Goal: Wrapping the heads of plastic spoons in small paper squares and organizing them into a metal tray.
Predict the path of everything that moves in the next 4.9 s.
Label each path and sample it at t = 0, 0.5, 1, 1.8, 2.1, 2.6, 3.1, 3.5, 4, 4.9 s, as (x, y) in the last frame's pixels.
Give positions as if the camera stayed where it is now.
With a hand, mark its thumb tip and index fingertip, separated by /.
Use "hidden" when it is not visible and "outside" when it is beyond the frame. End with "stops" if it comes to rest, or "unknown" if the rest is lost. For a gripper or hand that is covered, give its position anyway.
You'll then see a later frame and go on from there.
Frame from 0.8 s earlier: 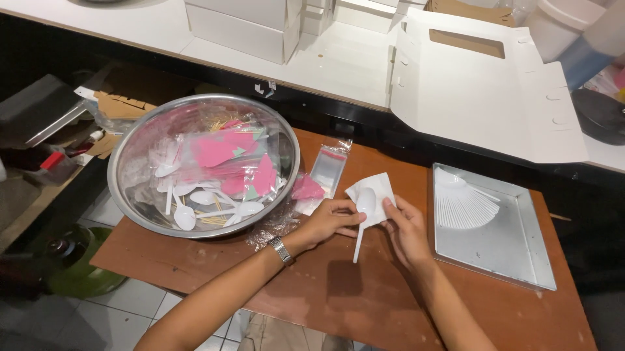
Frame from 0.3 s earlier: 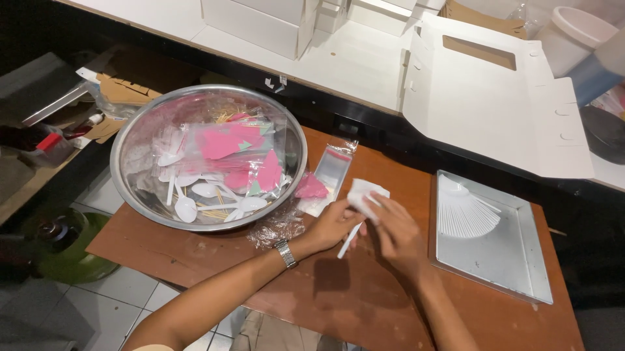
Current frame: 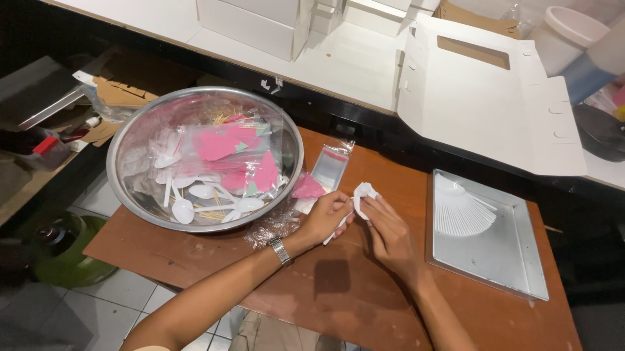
white plastic spoon: (348, 216) (356, 214) (351, 205) (410, 210) (486, 203) (474, 188) (472, 186) stops
white paper tissue square: (365, 198) (387, 190) (364, 212) (354, 198) (360, 205) stops
left hand: (352, 203)/(354, 206) (360, 207)/(360, 212) (352, 198)/(353, 200) (350, 199)/(358, 193) (354, 206)/(361, 203) (355, 207)/(362, 207) stops
right hand: (369, 218)/(357, 205) (405, 202)/(396, 187) (394, 202)/(396, 193) (409, 209)/(407, 192) (487, 208)/(488, 199) (482, 190)/(479, 184) (478, 192)/(473, 185) (476, 192)/(469, 185) (477, 194)/(468, 187) (468, 194)/(463, 189)

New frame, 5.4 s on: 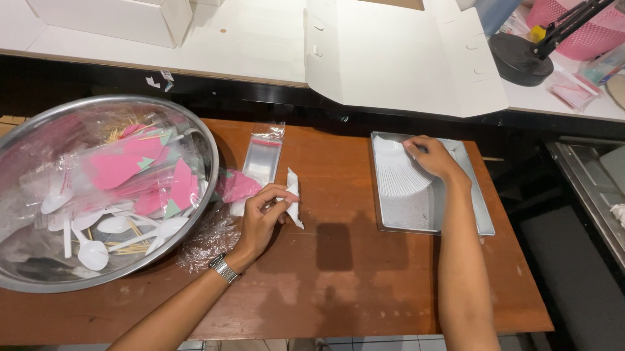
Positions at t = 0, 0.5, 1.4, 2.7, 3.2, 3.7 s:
white paper tissue square: (293, 199) (294, 199) (297, 201) (297, 200) (306, 214) (308, 226)
left hand: (290, 200)/(298, 200) (290, 202)/(298, 202) (297, 205)/(304, 206) (297, 204)/(303, 207) (296, 205)/(301, 201) (305, 215)/(304, 204)
right hand: (408, 145)/(402, 146) (392, 158)/(398, 149) (386, 158)/(396, 151) (385, 156)/(392, 138) (370, 165)/(371, 151) (311, 220)/(312, 215)

